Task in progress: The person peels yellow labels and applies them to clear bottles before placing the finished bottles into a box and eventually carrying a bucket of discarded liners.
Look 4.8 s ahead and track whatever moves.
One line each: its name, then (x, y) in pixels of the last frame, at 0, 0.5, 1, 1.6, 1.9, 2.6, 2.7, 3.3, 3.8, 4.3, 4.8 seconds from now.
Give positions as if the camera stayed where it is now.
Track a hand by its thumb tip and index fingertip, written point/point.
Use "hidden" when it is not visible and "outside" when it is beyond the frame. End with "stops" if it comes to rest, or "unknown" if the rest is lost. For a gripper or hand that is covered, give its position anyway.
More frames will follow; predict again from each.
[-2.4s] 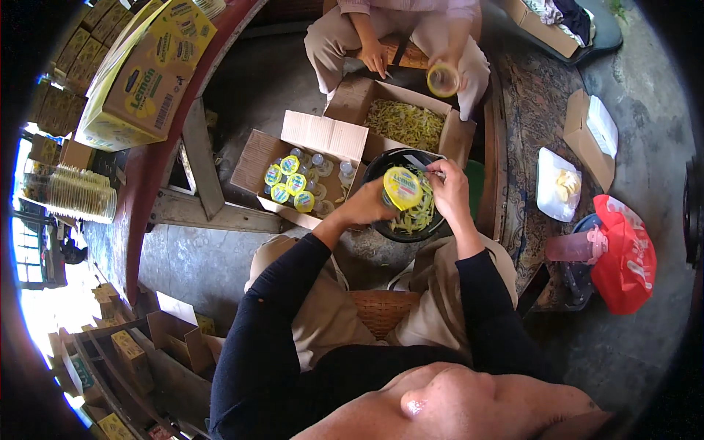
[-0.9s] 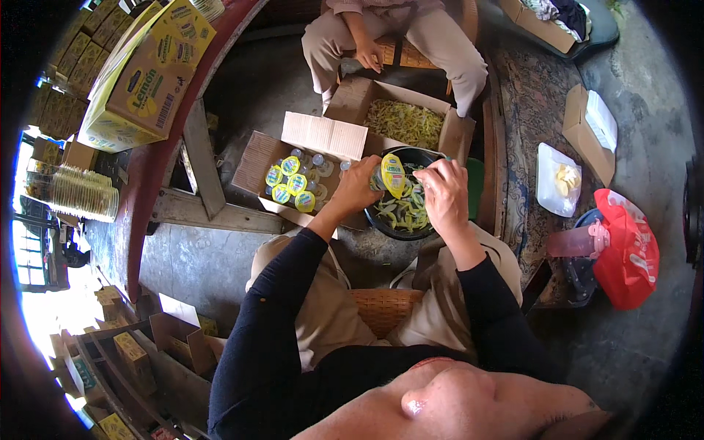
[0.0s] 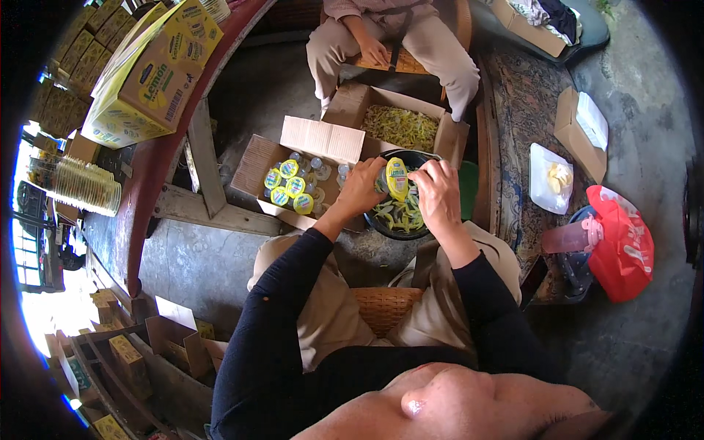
small knife: (410, 176) (411, 175) (417, 172) (418, 167) (418, 170) (413, 173) (412, 173) (409, 175) (410, 177) (428, 175) (426, 176)
left hand: (387, 191)/(386, 164) (391, 192)/(388, 164) (389, 189)/(384, 163) (386, 191)/(377, 166) (386, 191)/(383, 167) (382, 192)/(381, 168) (382, 193)/(382, 168) (380, 192)/(381, 166) (382, 187)/(379, 164) (382, 198)/(372, 173) (382, 206)/(370, 180)
right hand: (420, 182)/(415, 177) (418, 179)/(415, 177) (427, 176)/(422, 173) (426, 172)/(427, 169) (425, 173)/(426, 169) (420, 177)/(418, 174) (419, 179)/(416, 176) (418, 183)/(413, 177) (418, 182)/(415, 180) (436, 181)/(433, 177) (433, 178)/(432, 176)

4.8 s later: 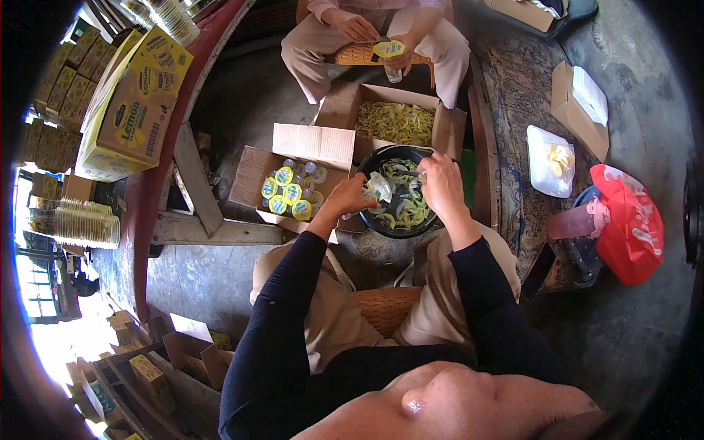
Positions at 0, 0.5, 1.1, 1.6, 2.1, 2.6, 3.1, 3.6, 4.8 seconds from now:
clear plastic cup with yellow lid: (376, 189) (377, 196) (377, 199) (380, 210) (381, 212) (379, 180) (351, 166) (357, 170) (357, 162)
small knife: (417, 173) (414, 175) (412, 175) (412, 176) (414, 177) (418, 168) (399, 172) (385, 179) (384, 169)
left hand: (377, 207)/(363, 181) (372, 213)/(368, 188) (374, 215)/(374, 188) (372, 222)/(387, 200) (373, 224)/(384, 201) (373, 198)/(370, 165) (356, 179)/(344, 157) (362, 184)/(350, 162) (358, 174)/(347, 151)
right hand: (425, 174)/(423, 172) (423, 176)/(421, 173) (421, 176)/(420, 175) (421, 176)/(420, 174) (421, 177)/(421, 176) (424, 171)/(424, 167) (406, 175)/(403, 169) (397, 184)/(391, 180) (396, 174)/(393, 173)

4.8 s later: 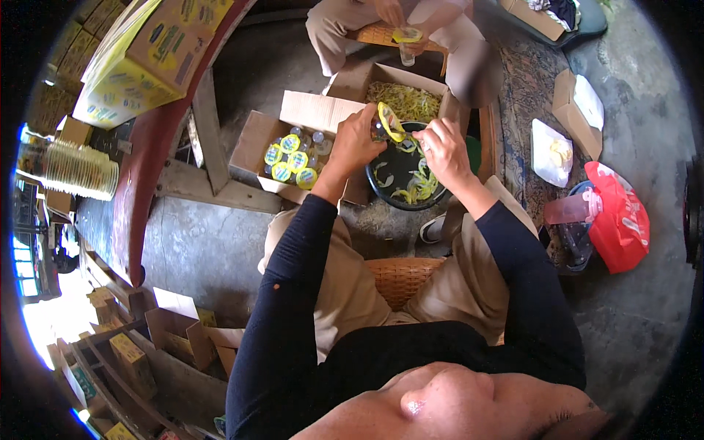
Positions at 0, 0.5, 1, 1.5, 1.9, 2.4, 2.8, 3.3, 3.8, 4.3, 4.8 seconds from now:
clear plastic cup with yellow lid: (384, 126) (382, 141) (387, 149) (384, 156) (385, 144) (387, 153) (391, 142) (393, 144) (385, 142) stops
left hand: (383, 139)/(376, 115) (386, 156)/(381, 129) (394, 165)/(396, 143) (389, 167)/(395, 147) (394, 158)/(389, 131) (399, 165)/(398, 145) (402, 156)/(390, 131) (403, 160)/(396, 138) (397, 158)/(392, 136) (398, 156)/(394, 135) (398, 159)/(396, 144)

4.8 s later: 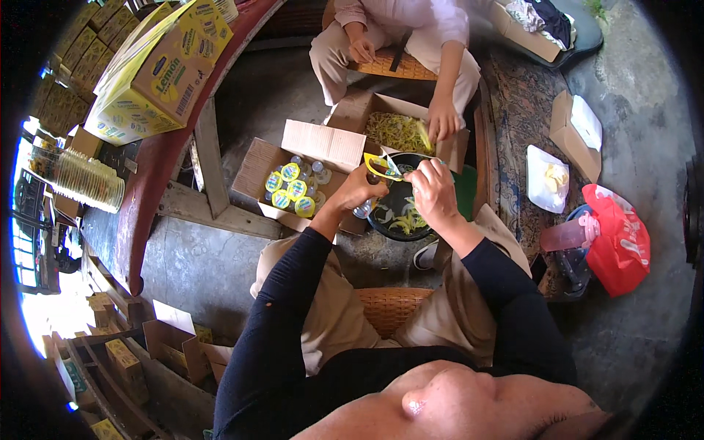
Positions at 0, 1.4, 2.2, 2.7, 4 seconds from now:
small knife: (397, 170) (409, 180) (408, 176) stops
left hand: (388, 191)/(387, 175) (393, 189)/(383, 162) (390, 189)/(389, 172) (394, 184)/(386, 165) (397, 191)/(387, 173)

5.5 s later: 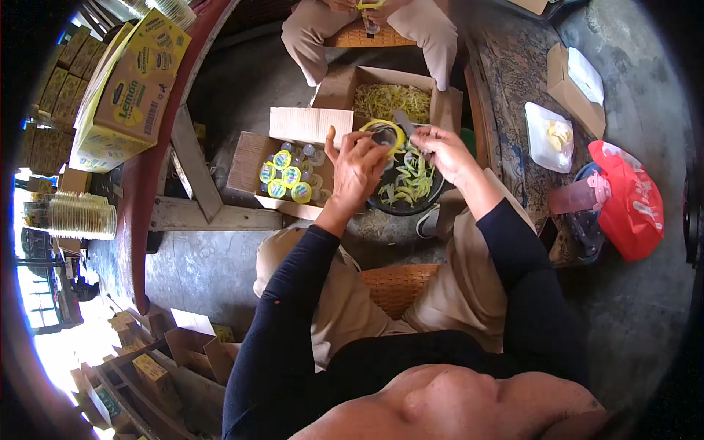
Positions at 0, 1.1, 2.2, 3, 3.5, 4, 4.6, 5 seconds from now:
clear plastic cup with yellow lid: (383, 143) (389, 166) (392, 164) (393, 168) (395, 165) (395, 166) (380, 152) (390, 157)
small knife: (408, 128) (398, 152) (408, 149) (401, 149) (407, 149) (408, 149) (402, 155) (408, 149)
right hand: (417, 137)/(415, 132) (404, 164)/(400, 153) (409, 155)/(409, 149) (405, 159)/(406, 154) (409, 157)/(410, 150) (408, 157)/(409, 148) (405, 163)/(405, 153) (409, 156)/(410, 147)

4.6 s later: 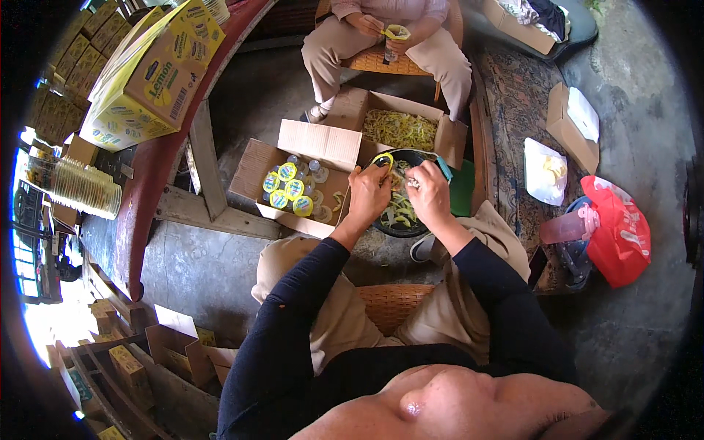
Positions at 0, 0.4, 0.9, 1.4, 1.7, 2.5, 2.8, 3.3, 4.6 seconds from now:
clear plastic cup with yellow lid: (387, 174) (396, 179) (388, 176) (392, 176) (404, 186) (401, 182) (392, 180) (397, 177) (392, 183)
left hand: (390, 178)/(389, 172) (396, 183)/(397, 176) (389, 180)/(388, 172) (388, 176)/(389, 171) (400, 186)/(402, 179) (398, 181)/(396, 178) (390, 178)/(390, 174) stops

